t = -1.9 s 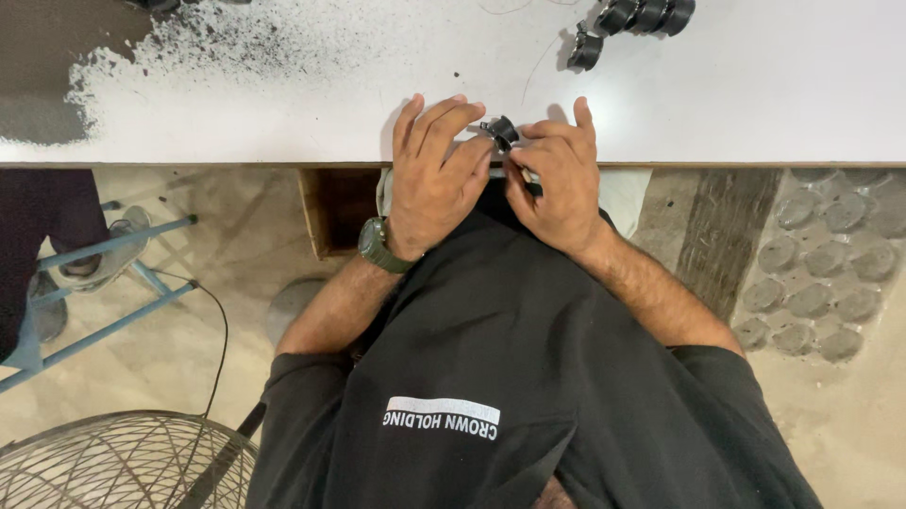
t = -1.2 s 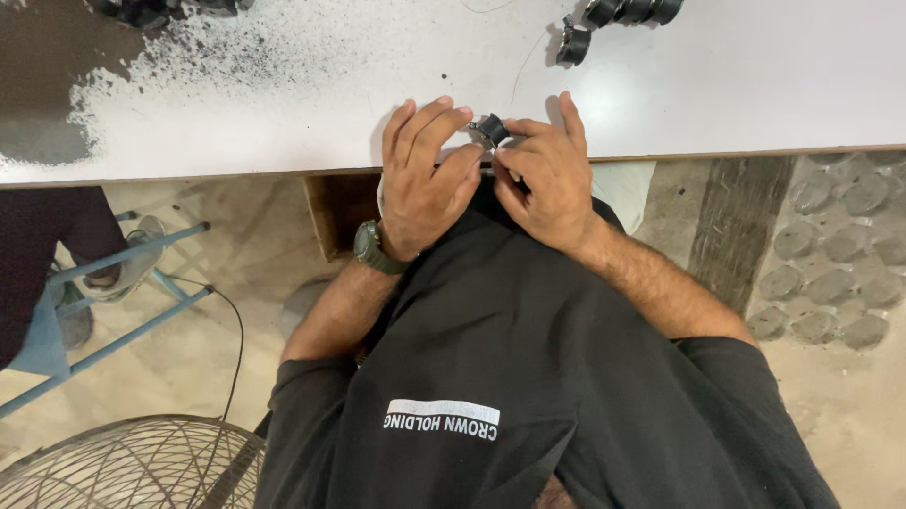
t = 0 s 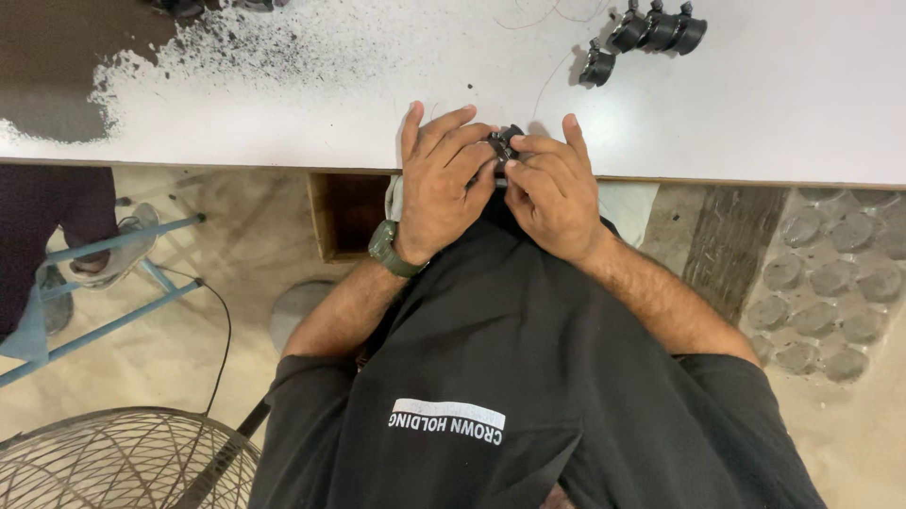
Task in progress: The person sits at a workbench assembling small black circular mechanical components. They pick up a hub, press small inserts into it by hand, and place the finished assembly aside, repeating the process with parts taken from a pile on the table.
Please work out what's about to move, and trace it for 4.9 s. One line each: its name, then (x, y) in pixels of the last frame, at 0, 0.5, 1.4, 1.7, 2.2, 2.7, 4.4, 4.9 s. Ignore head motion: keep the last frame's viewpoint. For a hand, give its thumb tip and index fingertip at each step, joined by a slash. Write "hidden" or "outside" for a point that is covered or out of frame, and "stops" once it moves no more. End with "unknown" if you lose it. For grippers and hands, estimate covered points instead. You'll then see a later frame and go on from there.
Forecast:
small black coil bobbin: (505, 141) (505, 140) (493, 155) (495, 156) (497, 153) (503, 152) hidden hidden
small blade with cream taped handle: hidden (536, 124) (522, 137) (522, 139) (524, 135) (534, 133) (741, 95) (471, 102)
left hand: (490, 161)/(491, 155) (485, 152)/(487, 136) (470, 153)/(470, 146) (477, 144)/(475, 138) (479, 165)/(483, 162) (478, 157)/(473, 153) unknown
right hand: (518, 168)/(513, 173) (510, 161)/(523, 131) (500, 172)/(514, 150) (500, 172)/(513, 152) (499, 172)/(515, 146) (506, 169)/(523, 144) (732, 104)/(748, 97) (480, 110)/(477, 76)

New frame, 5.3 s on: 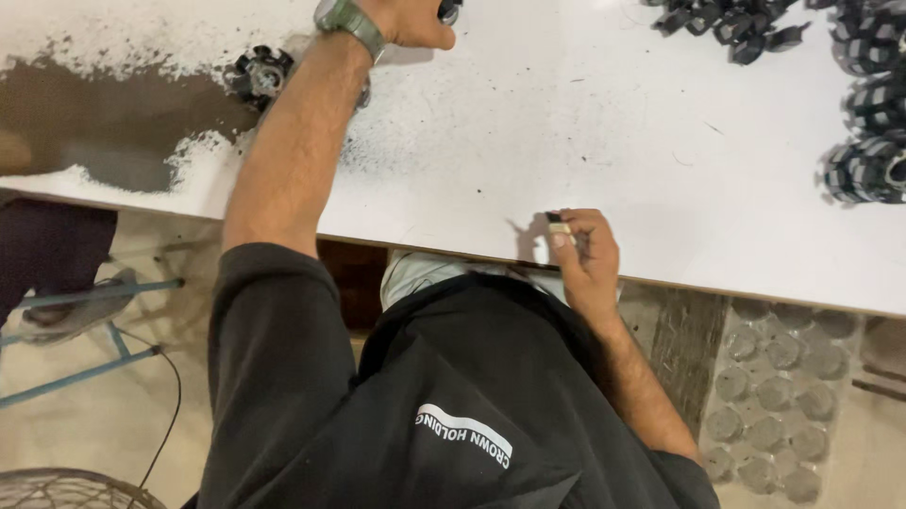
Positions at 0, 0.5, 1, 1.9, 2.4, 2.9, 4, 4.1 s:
small blade with cream taped handle: (559, 228) (554, 223) (546, 219) (540, 244) stops
black stator with metal hub: (442, 7) (520, 229) (512, 220) (515, 227) (515, 224) (516, 224) (522, 230) (521, 230)
left hand: (454, 42)/(439, 16) (534, 258)/(518, 204) (473, 232)/(470, 216) (510, 230)/(511, 219) (514, 228)/(510, 224) (512, 229)/(505, 227) (509, 219)/(510, 205) (507, 220)/(507, 210)
right hand: (559, 233)/(563, 229) (554, 237)/(572, 226) (539, 221)/(549, 214) (533, 243)/(542, 236) stops

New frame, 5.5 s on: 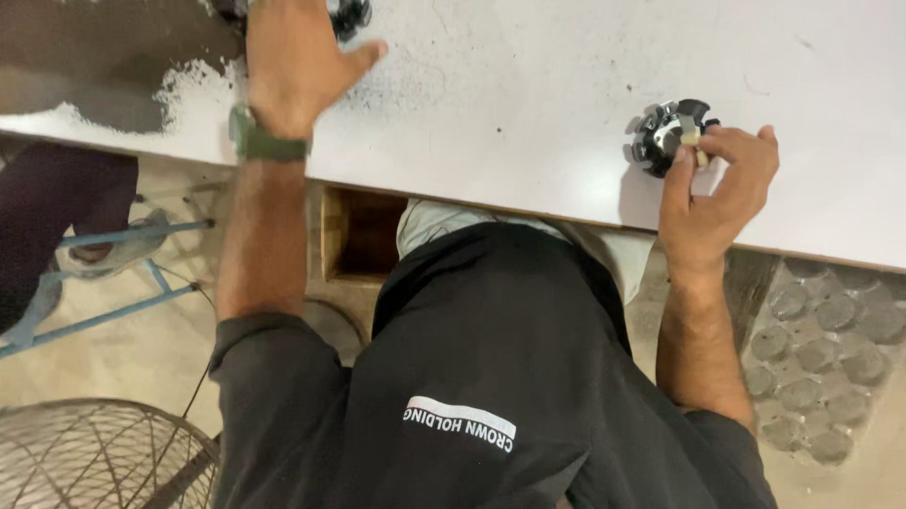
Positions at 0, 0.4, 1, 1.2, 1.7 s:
small blade with cream taped handle: (691, 141) (674, 171) (604, 191) (596, 190) (569, 197)
black stator with metal hub: (677, 139) (703, 125) stops
black stator with metal hub: (338, 10) (355, 10) (528, 185) (550, 178) (542, 177)
left hand: (391, 49)/outside (374, 65)/outside (526, 213)/(572, 132) (540, 219)/(586, 180) (537, 185)/(536, 166)
right hand: (687, 153)/(701, 148) (673, 184)/(689, 177) (605, 199)/(622, 192) (593, 199)/(609, 192) (564, 201)/(574, 193)

